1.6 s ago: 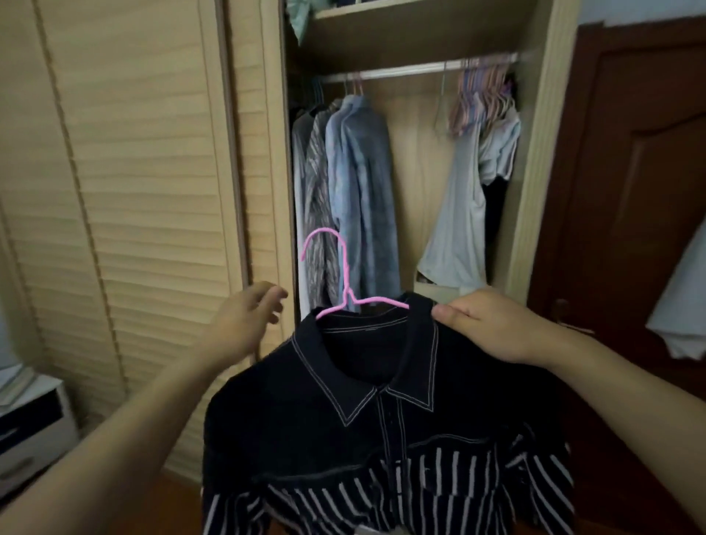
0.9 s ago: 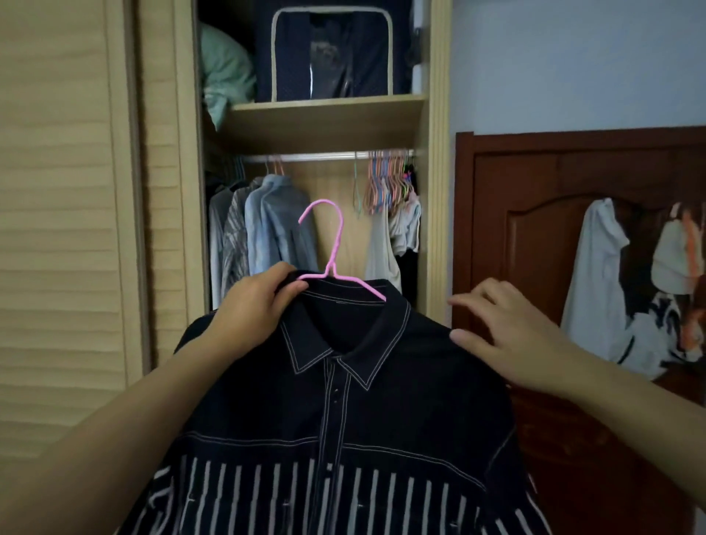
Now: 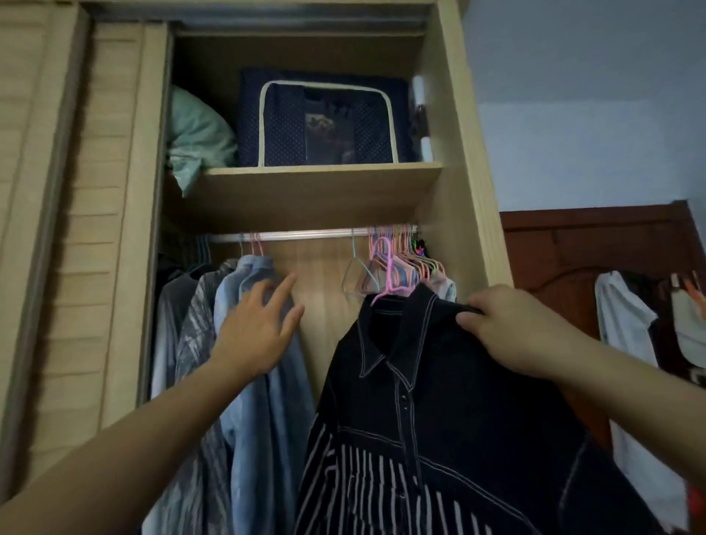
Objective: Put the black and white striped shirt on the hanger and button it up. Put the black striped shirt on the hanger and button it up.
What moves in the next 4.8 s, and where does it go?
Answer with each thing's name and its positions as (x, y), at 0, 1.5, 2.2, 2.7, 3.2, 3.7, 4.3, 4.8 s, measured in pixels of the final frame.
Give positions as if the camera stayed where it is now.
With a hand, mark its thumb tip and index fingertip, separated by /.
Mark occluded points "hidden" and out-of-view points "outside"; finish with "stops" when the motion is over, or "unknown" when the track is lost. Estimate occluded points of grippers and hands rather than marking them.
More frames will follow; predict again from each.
black shirt with white-striped lower half: (425, 430) (298, 333) (301, 349) (287, 354) (272, 367) (273, 422) hidden hidden
pink hanger: (389, 287) (278, 256) (270, 266) (255, 267) (237, 270) (252, 263) hidden hidden
left hand: (300, 304)/(290, 277) (178, 326)/(165, 310) (177, 327)/(163, 307) (176, 329)/(164, 311) (175, 329)/(163, 314) (320, 339)/(322, 344) unknown
right hand: (456, 316)/(471, 334) (314, 275)/(313, 256) (304, 291)/(302, 272) (299, 289)/(294, 272) (288, 297)/(291, 277) (364, 330)/(372, 309) unknown

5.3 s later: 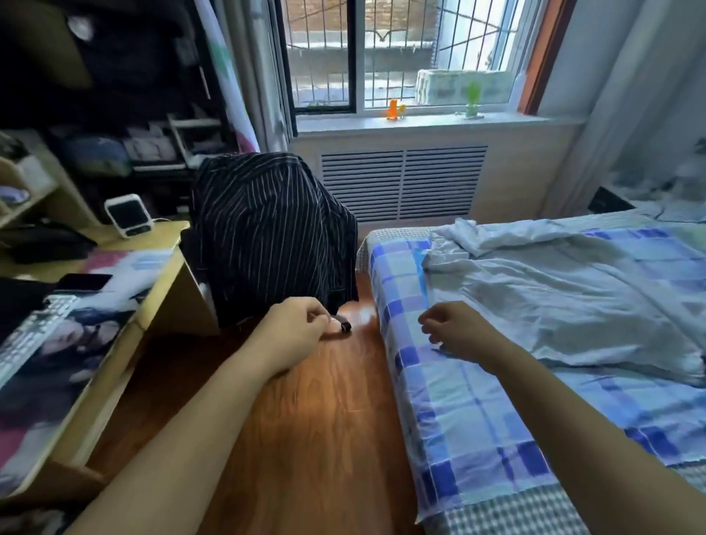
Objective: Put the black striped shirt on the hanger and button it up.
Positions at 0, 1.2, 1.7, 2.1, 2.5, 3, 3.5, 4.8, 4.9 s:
black pinstriped shirt: (276, 232) (260, 209) (260, 192) (269, 197) (308, 196) (348, 187) (501, 296) outside outside
left hand: (327, 313)/(333, 322) (205, 162)/(203, 164) (224, 154)/(219, 150) (247, 198)/(253, 198) (225, 153)/(230, 151) (350, 172)/(361, 169) (505, 196)/(507, 204) outside outside
right hand: (428, 324)/(422, 333) (297, 175)/(299, 174) (286, 150)/(284, 146) (244, 148)/(261, 152) (332, 111)/(335, 119) (371, 120)/(357, 112) outside outside outside

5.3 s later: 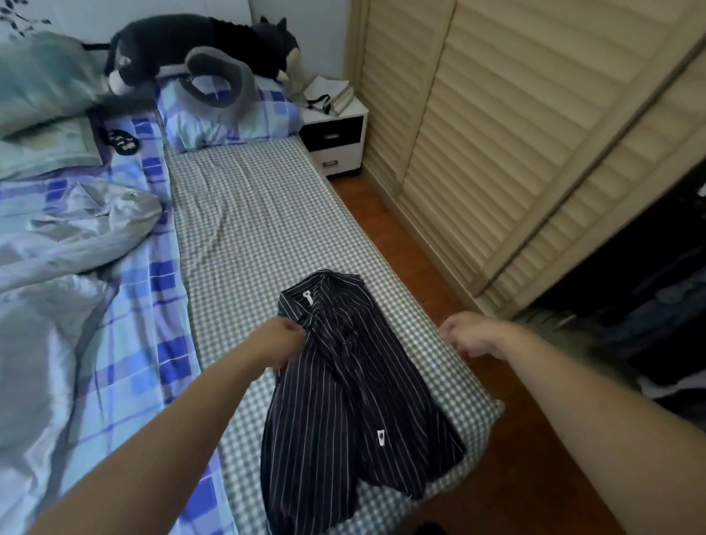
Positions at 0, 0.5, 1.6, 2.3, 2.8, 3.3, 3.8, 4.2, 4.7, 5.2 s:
black pinstriped shirt: (347, 397) (347, 397) (347, 397) (347, 397) (347, 397) (347, 397) (347, 397) (347, 397) (347, 397) (361, 341)
light blue hanger: hidden hidden hidden hidden outside (630, 283) (340, 358) (382, 325) (391, 274) (396, 289)
left hand: (298, 337)/(304, 345) outside outside outside outside (601, 341)/(606, 344) (372, 423)/(380, 428) (350, 433)/(358, 436) (327, 355)/(321, 347) (302, 304)/(291, 318)
right hand: (446, 338)/(441, 344) outside unknown

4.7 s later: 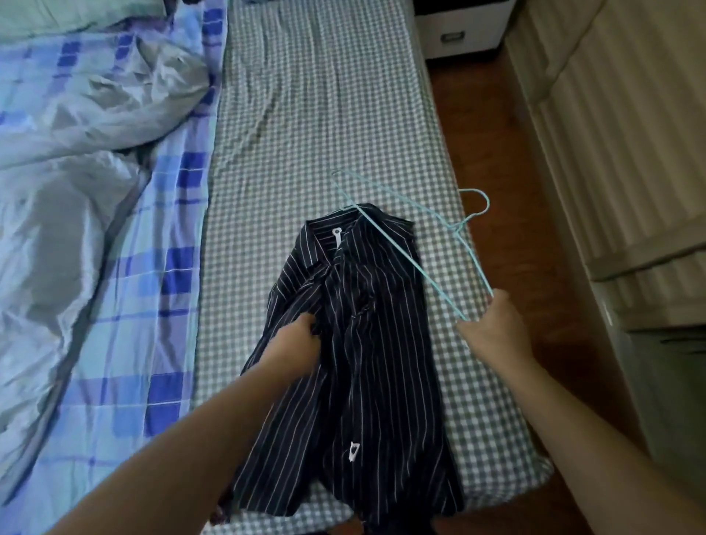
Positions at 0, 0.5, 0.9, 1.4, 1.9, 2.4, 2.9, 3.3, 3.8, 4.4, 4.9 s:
black pinstriped shirt: (353, 370) (344, 357) (331, 381) (329, 415) (324, 435) (321, 431) (306, 447) (293, 475) (289, 488) (281, 512) outside
light blue hanger: (443, 245) (451, 265) (398, 302) (323, 344) (329, 373) (326, 433) (328, 388) (334, 401) (316, 414) (290, 447) outside
left hand: (309, 334)/(312, 318) (317, 249)/(304, 261) (227, 285)/(248, 246) (235, 427)/(238, 357) (240, 405)/(236, 428) (247, 482)/(244, 461) (218, 456)/(192, 489) (214, 469)/(182, 491) (222, 525)/(210, 461) (206, 497)/(198, 457) outside
right hand: (457, 322)/(483, 301) (463, 334)/(487, 313) (472, 369)/(481, 329) (424, 373)/(409, 349) (412, 420)/(412, 384) (309, 455)/(297, 436) (312, 372)/(306, 393) (322, 392)/(317, 411) (304, 408)/(290, 425) (275, 454)/(259, 463) outside/(231, 474)

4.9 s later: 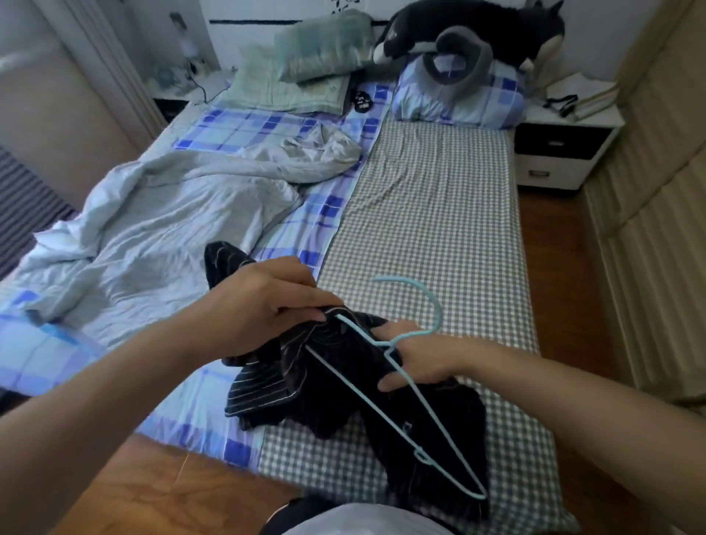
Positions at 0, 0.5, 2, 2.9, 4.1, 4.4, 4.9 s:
black pinstriped shirt: (359, 386) (355, 349) outside (362, 434) (364, 464) (369, 457) (362, 458)
light blue hanger: (381, 362) (406, 244) (387, 318) (379, 337) stops
left hand: (326, 305)/(340, 291) (293, 233)/(322, 193) unknown
right hand: (372, 388)/(368, 350) (517, 219)/(496, 214) unknown

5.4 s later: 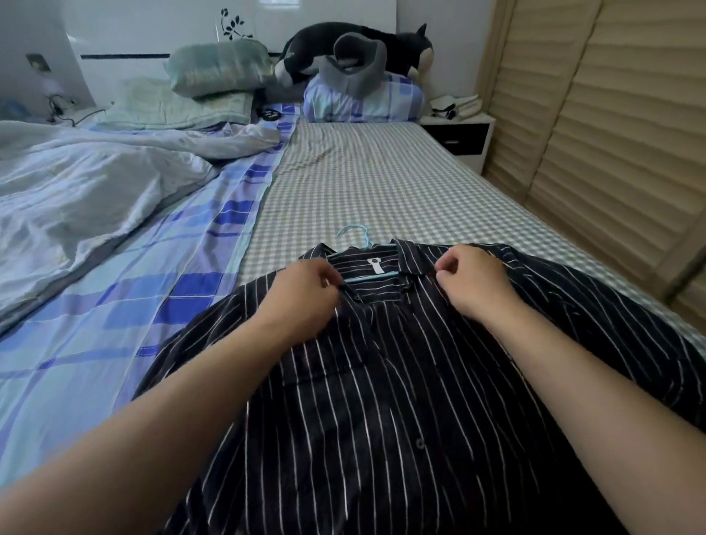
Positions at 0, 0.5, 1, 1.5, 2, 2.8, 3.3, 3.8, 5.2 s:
black pinstriped shirt: (403, 403) (377, 372) (389, 354) (391, 349) (391, 354) (389, 352) (389, 343) (389, 352) (386, 351)
left hand: (328, 285)/(342, 287) (329, 299)/(324, 291) (351, 252)/(350, 257) (356, 272)/(350, 270) (345, 275)/(352, 268) (349, 274)/(353, 271) (356, 259)/(361, 255) (362, 277)/(365, 274) (361, 275)/(362, 273)
right hand: (439, 268)/(438, 277) (388, 289)/(405, 275) (411, 256)/(414, 270) (399, 261)/(395, 261) (418, 266)/(407, 260) (397, 270)/(409, 244) (384, 261)/(391, 253) (372, 280)/(379, 273) (369, 282)/(367, 273)

